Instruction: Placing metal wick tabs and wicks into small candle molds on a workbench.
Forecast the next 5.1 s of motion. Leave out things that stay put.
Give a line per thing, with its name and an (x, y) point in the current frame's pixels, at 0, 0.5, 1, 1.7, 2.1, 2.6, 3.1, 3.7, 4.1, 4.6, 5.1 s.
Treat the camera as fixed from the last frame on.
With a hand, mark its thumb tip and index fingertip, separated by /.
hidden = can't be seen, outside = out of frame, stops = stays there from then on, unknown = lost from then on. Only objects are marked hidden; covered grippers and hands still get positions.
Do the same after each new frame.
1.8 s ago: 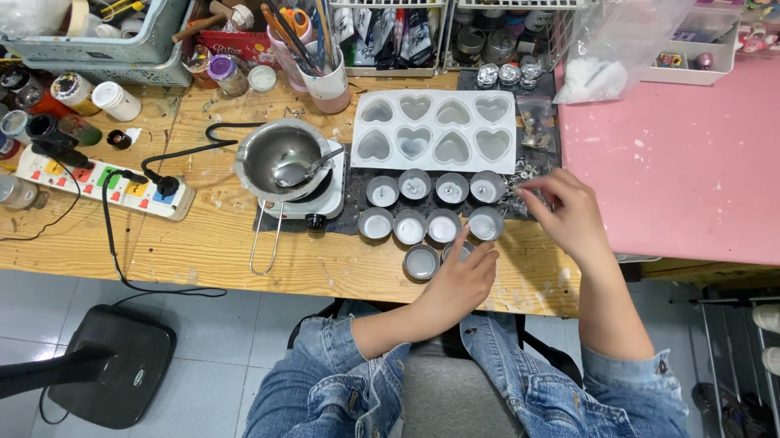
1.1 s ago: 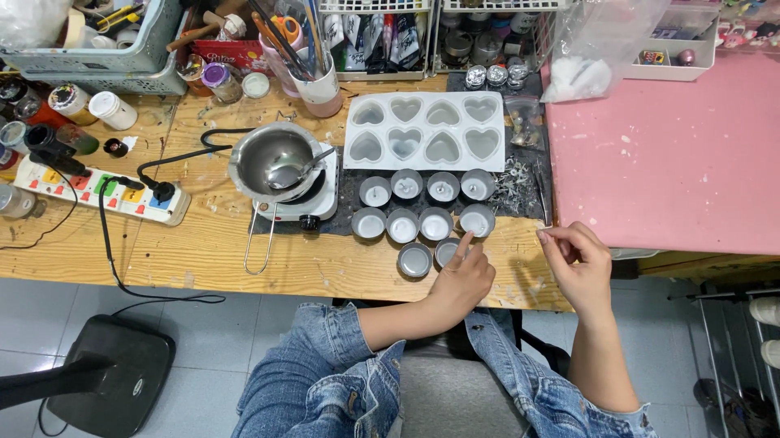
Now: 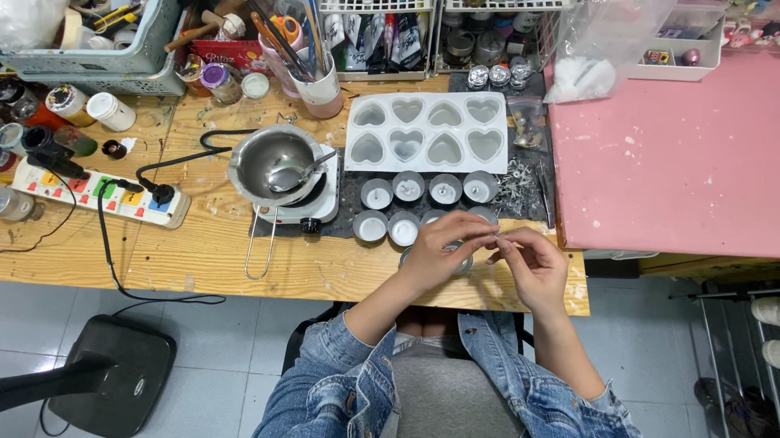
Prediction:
short wick with metal tab: (496, 237) (492, 241) (488, 244) (527, 234) (480, 234) (452, 234) (403, 224) (363, 219) stops
left hand: (484, 241)/(493, 226) (486, 252)/(491, 236) (491, 254)/(481, 240) (457, 235)/(451, 249) (468, 234)/(430, 241) (439, 235)/(407, 235) (359, 226)/(359, 236) (343, 242)/(351, 255) (344, 242)/(351, 256) (346, 247)/(357, 254) (402, 238)/(398, 211)
right hand: (503, 244)/(501, 238) (504, 243)/(503, 242) (500, 245)/(501, 246) (543, 233)/(546, 232) (491, 239)/(492, 237) (464, 237)/(464, 233) (414, 228)/(412, 222) (370, 224)/(373, 218) (373, 223)/(373, 219) (367, 220)/(367, 211) (411, 228)/(406, 221)

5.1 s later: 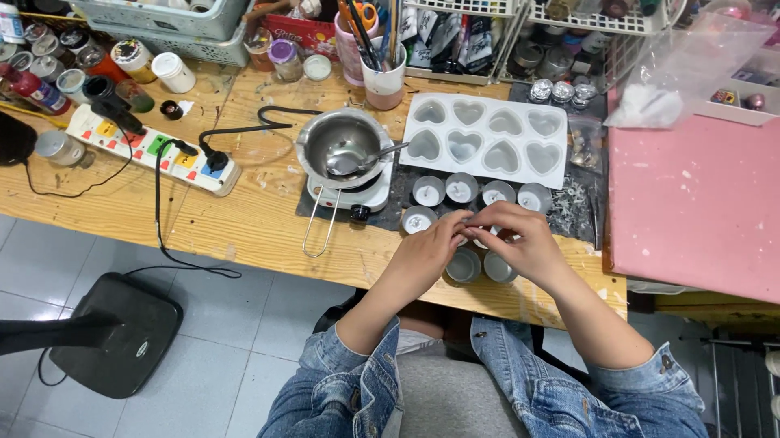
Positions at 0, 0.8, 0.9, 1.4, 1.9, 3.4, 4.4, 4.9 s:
short wick with metal tab: (464, 226) (484, 233) (484, 233) (478, 234) (453, 228) hidden hidden (464, 229)
short wick with metal tab: hidden hidden hidden hidden hidden hidden (562, 223) (553, 238)
left hand: (461, 241)/(462, 213) (479, 242)/(490, 209) (479, 240)/(487, 207) (466, 240)/(472, 227) (430, 239)/(425, 235) (554, 197)/(558, 192) (551, 210)/(551, 203) (551, 247)/(547, 236)
right hand: (474, 232)/(471, 225) (489, 236)/(485, 231) (490, 236)/(487, 233) (490, 237)/(487, 229) (460, 234)/(465, 230) (572, 203)/(584, 187) (562, 224)/(565, 218) (544, 243)/(547, 238)

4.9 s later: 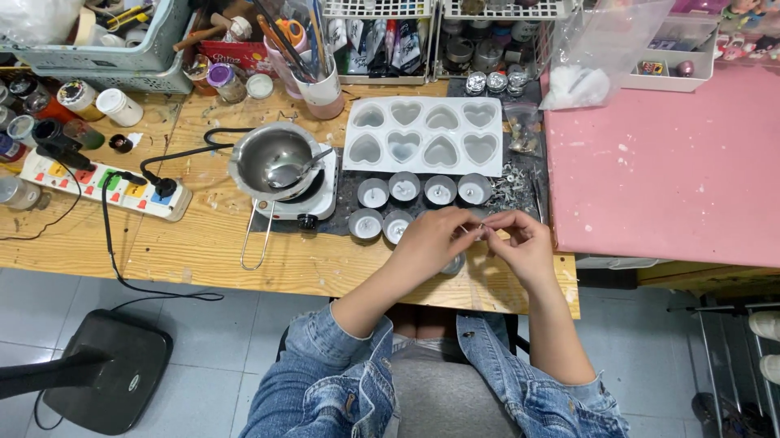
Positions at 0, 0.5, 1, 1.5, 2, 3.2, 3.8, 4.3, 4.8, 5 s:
short wick with metal tab: (483, 227) (460, 235) (457, 229) (452, 238) (447, 237) (422, 219) (421, 226) hidden hidden hidden
left hand: (480, 237)/(478, 227) (454, 240)/(458, 233) (449, 236)/(451, 225) (450, 248)/(453, 235) (443, 247)/(451, 233) (404, 230)/(403, 222) (407, 224)/(406, 215) (491, 194)/(494, 192) (503, 187)/(504, 185) (505, 186)/(503, 190)
right hand: (487, 233)/(489, 228) (473, 242)/(470, 231) (475, 232)/(473, 219) (464, 242)/(466, 236) (460, 241)/(459, 231) (441, 228)/(437, 224) (462, 213)/(463, 205) (500, 208)/(506, 198) (493, 213)/(499, 202) (494, 215)/(498, 203)

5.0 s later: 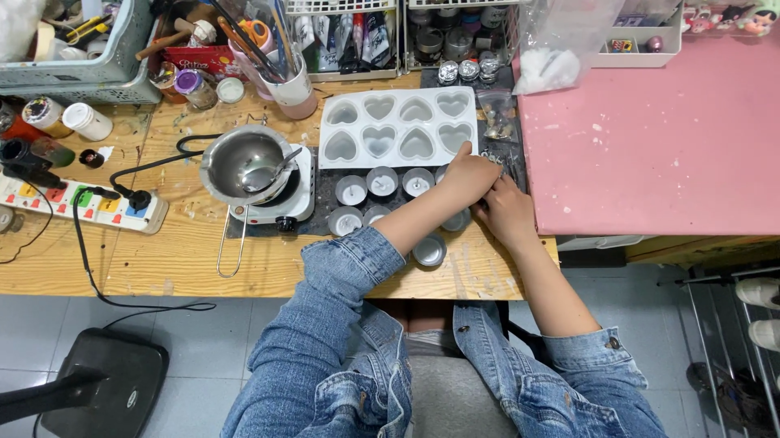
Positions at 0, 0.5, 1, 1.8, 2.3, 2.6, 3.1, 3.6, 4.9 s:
short wick with metal tab: hidden hidden hidden (489, 198) (468, 205) (458, 213) (450, 218) stops
left hand: (487, 176)/(486, 180) (478, 179)/(476, 182) (481, 178)/(479, 181) (478, 206)/(481, 195) (458, 218)/(463, 206) (450, 224)/(454, 204) (408, 224)/(411, 211) (417, 225)/(420, 216) (426, 222)/(428, 212)
right hand: (477, 206)/(480, 193) (475, 202)/(484, 183) (482, 195)/(489, 184) (495, 200)/(494, 202) (477, 206)/(478, 204) (467, 216)/(469, 209) (458, 222)/(459, 217) (464, 220)/(458, 216) (458, 218)/(459, 210)

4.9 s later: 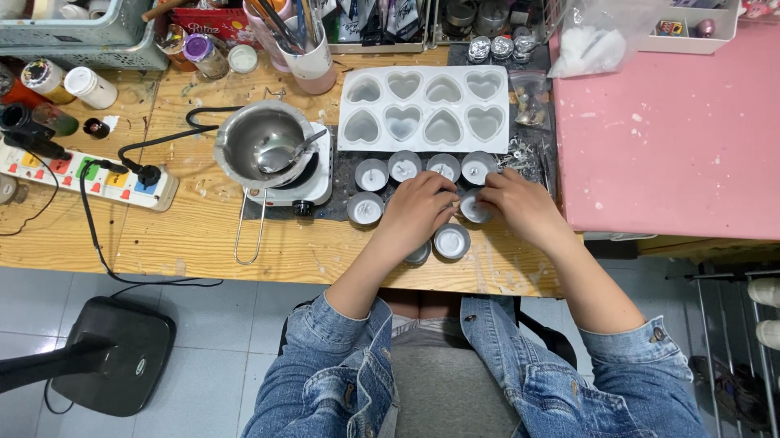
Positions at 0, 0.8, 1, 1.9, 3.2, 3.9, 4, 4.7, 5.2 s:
small round metal candle cup: (477, 207) (477, 207) (477, 207) (480, 205) (493, 212) (478, 206) stops
short wick with metal tab: (477, 203) (476, 204) (475, 205) (479, 207) (492, 215) hidden hidden hidden (476, 209)
short wick with metal tab: hidden hidden hidden hidden hidden (463, 206) (461, 207) (448, 224) (437, 241)
left hand: (452, 213)/(454, 202) (452, 213)/(454, 200) (452, 215)/(453, 201) (453, 212)/(458, 202) (468, 200)/(468, 196) (460, 200)/(459, 194) (455, 206)/(453, 197) (436, 230)/(437, 218) (422, 248)/(427, 236)
right hand: (484, 209)/(484, 200) (482, 207)/(482, 202) (483, 209)/(486, 202) (485, 234)/(481, 186) (496, 234)/(504, 195) (466, 211)/(469, 200) (462, 215)/(465, 206) (445, 226)/(447, 211) (436, 245)/(434, 235)

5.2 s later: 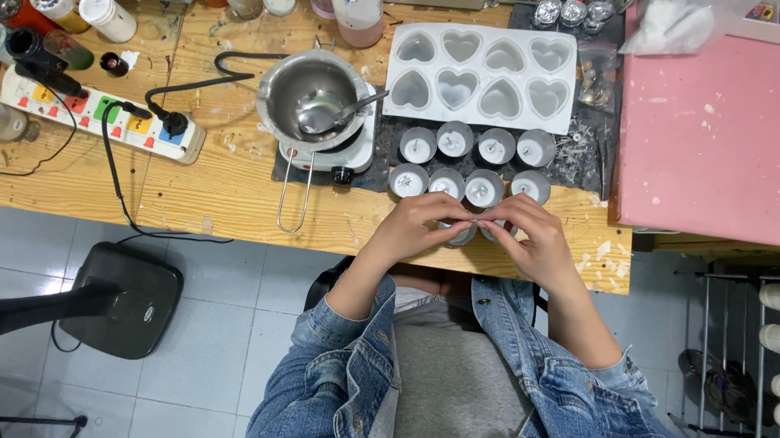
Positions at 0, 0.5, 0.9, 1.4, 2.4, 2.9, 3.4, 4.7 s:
short wick with metal tab: (475, 220) (457, 223) (453, 223) (453, 223) (480, 224) (480, 224) (480, 224) hidden
left hand: (466, 228)/(473, 216) (438, 228)/(439, 220) (445, 235)/(441, 222) (440, 228)/(438, 215) (542, 145)/(540, 144) (549, 149)/(544, 147) (549, 149)/(543, 152) (555, 211)/(563, 201)
right hand: (483, 226)/(483, 216) (465, 235)/(464, 225) (461, 235)/(464, 227) (465, 236)/(460, 225) (544, 170)/(552, 157) (554, 167)/(562, 161) (562, 164)/(570, 155) (575, 211)/(584, 207)

